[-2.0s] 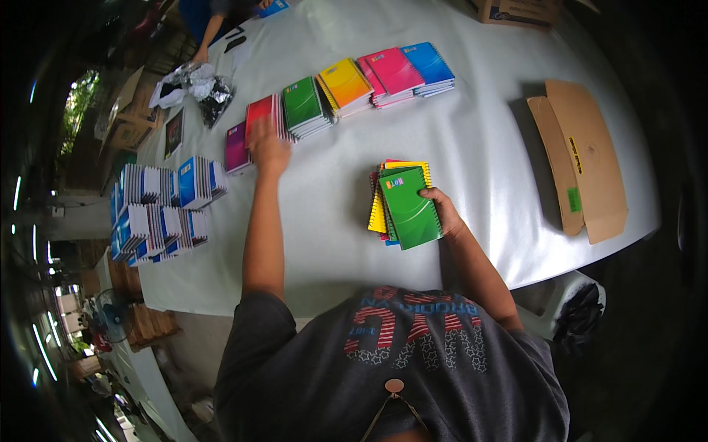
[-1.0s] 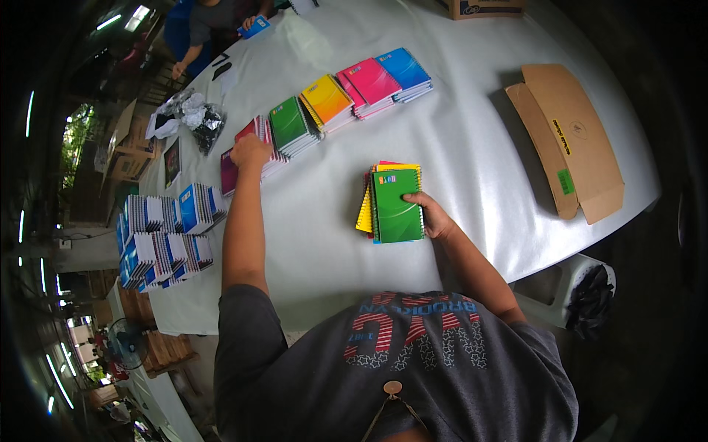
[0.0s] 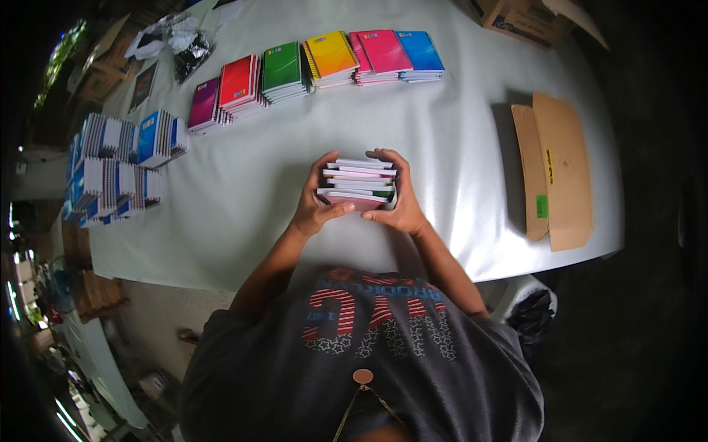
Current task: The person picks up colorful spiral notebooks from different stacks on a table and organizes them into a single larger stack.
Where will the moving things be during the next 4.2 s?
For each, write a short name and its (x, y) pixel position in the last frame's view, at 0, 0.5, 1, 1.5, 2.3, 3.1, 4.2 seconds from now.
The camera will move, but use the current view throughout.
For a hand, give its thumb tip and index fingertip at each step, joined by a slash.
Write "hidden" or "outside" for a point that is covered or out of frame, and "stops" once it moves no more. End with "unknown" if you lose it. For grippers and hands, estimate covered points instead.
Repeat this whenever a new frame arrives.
stack of assorted spiral notebooks: (357, 183) (368, 191) (368, 195) (362, 190) (357, 193) (367, 180) (314, 198)
purple spiral notebook: (205, 102) (205, 102) (205, 102) (205, 102) (356, 194) hidden hidden
left hand: (354, 207)/(335, 155) (370, 215)/(349, 171) (366, 215)/(354, 177) (265, 121)/(249, 113) (332, 193)/(355, 173) (360, 206)/(352, 171) (307, 233)/(315, 218)
right hand: (358, 214)/(375, 157) (361, 217)/(383, 169) (359, 215)/(380, 183) (370, 192)/(369, 174) (367, 187)/(361, 173) (356, 207)/(375, 169) (324, 194)/(320, 182)

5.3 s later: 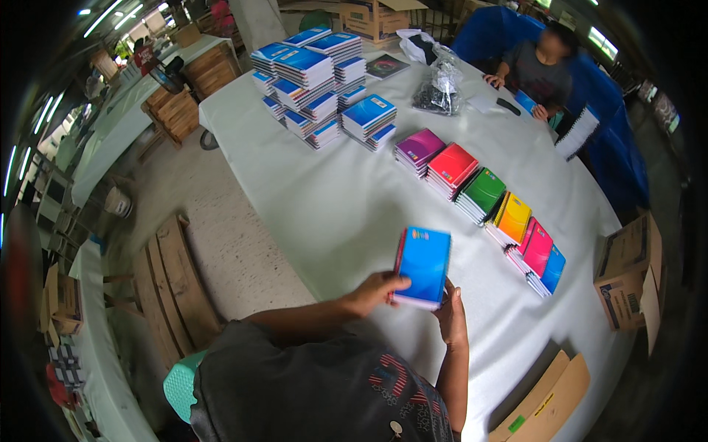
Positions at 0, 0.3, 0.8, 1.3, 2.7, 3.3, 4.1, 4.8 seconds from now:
stack of assorted spiral notebooks: (423, 266) (393, 113) (368, 97) (375, 93) (423, 299) (432, 303) (428, 269) (364, 97)
left hand: (405, 277)/(409, 277) (392, 121)/(394, 127) (372, 95)/(372, 106) (380, 97)/(377, 107) (411, 309)/(409, 302) (418, 322)/(423, 285) (416, 292)/(422, 271) (370, 95)/(364, 108)
right hand: (453, 290)/(438, 279) (435, 301)/(443, 289) (429, 306)/(434, 296) (437, 302)/(437, 295) (445, 314)/(458, 298) (415, 318)/(426, 305) (431, 310)/(470, 280) (427, 312)/(444, 293)

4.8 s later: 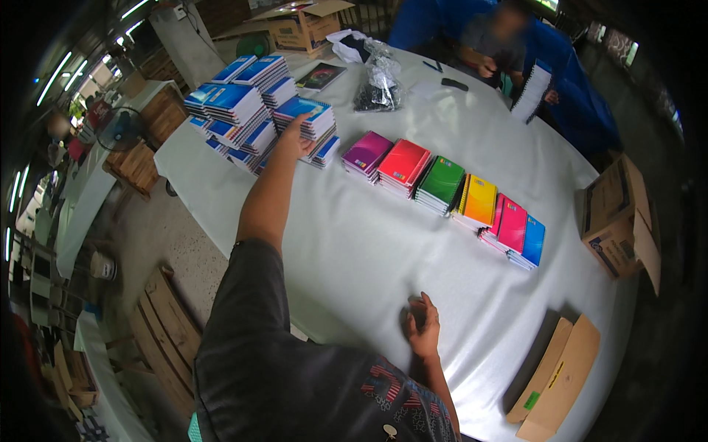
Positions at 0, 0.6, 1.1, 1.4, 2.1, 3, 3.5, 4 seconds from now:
stack of assorted spiral notebooks: hidden hidden hidden hidden hidden (360, 133) (427, 308) (434, 311)
right hand: (412, 315)/(425, 294) (412, 316)/(419, 296) (415, 316)/(421, 297) (413, 316)/(418, 299) (412, 317)/(417, 299) (415, 317)/(421, 300) (441, 306)/(437, 301) (442, 318)/(441, 305)

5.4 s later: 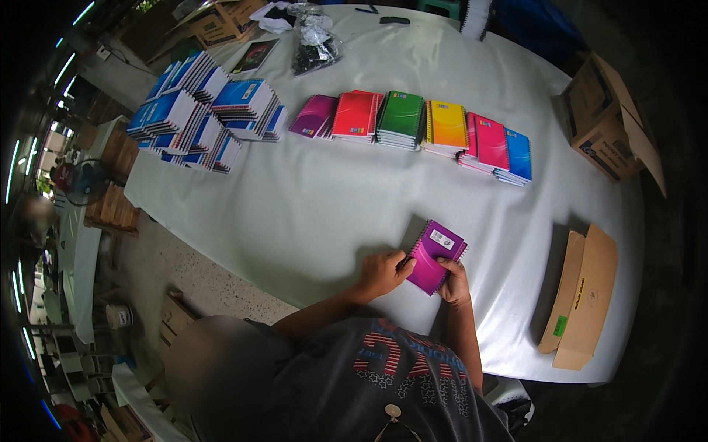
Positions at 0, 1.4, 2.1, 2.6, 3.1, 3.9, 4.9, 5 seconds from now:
red spiral notebook: (354, 114) (361, 107) (351, 109) (353, 103) (441, 232) (426, 247) hidden hidden
green spiral notebook: (402, 114) (402, 114) (402, 114) (402, 114) (402, 114) (402, 114) (441, 250) (440, 249)
left hand: (414, 261)/(398, 265) (363, 126)/(357, 113) (359, 137)/(356, 120) (371, 121)/(365, 114) (427, 259)/(434, 247) (423, 227)/(412, 209) (435, 259)/(441, 246) (450, 199)/(458, 186)
right hand: (441, 259)/(435, 251) (446, 249)/(438, 239) (444, 251)/(434, 240) (450, 250)/(441, 240) (452, 250)/(442, 241) (441, 252)/(435, 237) (449, 246)/(434, 234) (451, 248)/(437, 238)

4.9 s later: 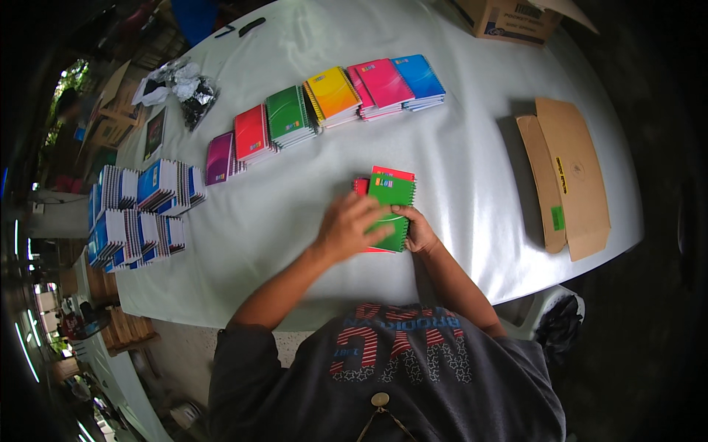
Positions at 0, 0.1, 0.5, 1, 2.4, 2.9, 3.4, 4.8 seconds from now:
stack of assorted spiral notebooks: (386, 210) (389, 209) (382, 208) (383, 214) (382, 211) (384, 213) (372, 230) (397, 216)
yellow spiral notebook: (333, 92) (333, 92) (336, 92) (387, 216) hidden hidden hidden hidden
pink spiral notebook: (384, 83) (384, 83) (384, 83) (384, 83) (386, 83) (380, 182) hidden hidden
left hand: (384, 226)/(383, 211) (367, 161)/(367, 145) (324, 102)/(323, 95) (308, 128)/(310, 108) (382, 110)/(376, 87) (369, 215)/(387, 205) (369, 254)/(349, 210) (392, 234)/(375, 211)
right hand: (396, 204)/(378, 200) (400, 204)/(384, 201) (400, 195)/(379, 197) (397, 199)/(373, 199) (400, 194)/(376, 194) (420, 184)/(375, 189) (381, 254)/(385, 197) (390, 240)/(393, 210)

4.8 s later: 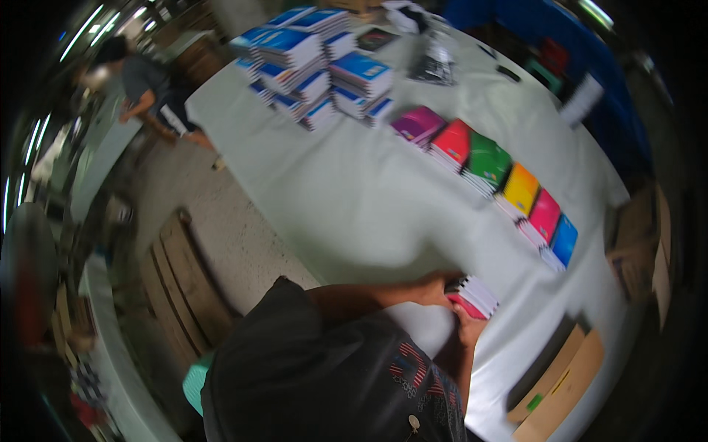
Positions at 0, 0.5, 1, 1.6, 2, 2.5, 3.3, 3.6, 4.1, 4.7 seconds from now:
stack of assorted spiral notebooks: (472, 297) (476, 294) (475, 303) (491, 299) (492, 297) (497, 294) (497, 293) (485, 297) (468, 301) (451, 315)
pink spiral notebook: hidden hidden (471, 308) (491, 300) hidden hidden hidden hidden hidden hidden
pink spiral notebook: (544, 214) (544, 214) (544, 214) (544, 206) (520, 296) (501, 297) (500, 296) hidden hidden hidden
blue spiral notebook: (564, 240) (564, 240) (564, 240) (564, 240) (564, 240) (566, 235) (573, 237) (487, 297) (461, 304) hidden
left hand: (459, 304)/(465, 279) (460, 310)/(468, 283) (460, 321)/(471, 297) (531, 225)/(543, 211) (506, 291)/(518, 295) (552, 247)/(567, 234) (578, 202)/(578, 203) (509, 271)/(515, 258) (481, 283)/(485, 242) (437, 327)/(456, 289)
right hand: (452, 306)/(471, 290) (459, 303)/(473, 287) (465, 312)/(481, 290) (503, 308)/(495, 293) (506, 308)/(499, 291) (504, 303)/(500, 287) (510, 305)/(501, 284) (508, 307)/(490, 284) (470, 317)/(492, 287) (429, 333)/(474, 305)

